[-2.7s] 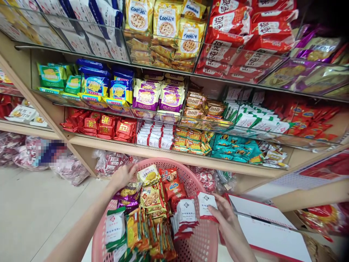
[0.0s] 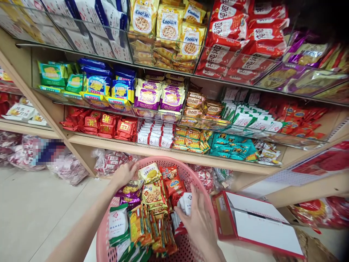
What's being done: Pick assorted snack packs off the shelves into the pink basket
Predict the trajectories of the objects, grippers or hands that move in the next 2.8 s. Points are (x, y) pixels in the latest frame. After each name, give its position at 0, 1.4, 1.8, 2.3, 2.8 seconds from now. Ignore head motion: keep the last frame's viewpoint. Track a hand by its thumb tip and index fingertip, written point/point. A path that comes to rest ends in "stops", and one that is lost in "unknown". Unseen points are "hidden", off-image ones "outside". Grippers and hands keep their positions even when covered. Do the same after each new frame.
white snack packs with red edges: (187, 203) (197, 203) (187, 211) (173, 225) (167, 230)
right hand: (181, 205)/(192, 185) (200, 205)/(199, 183) (189, 215)/(193, 187) (174, 231)/(177, 201) (169, 233)/(171, 205)

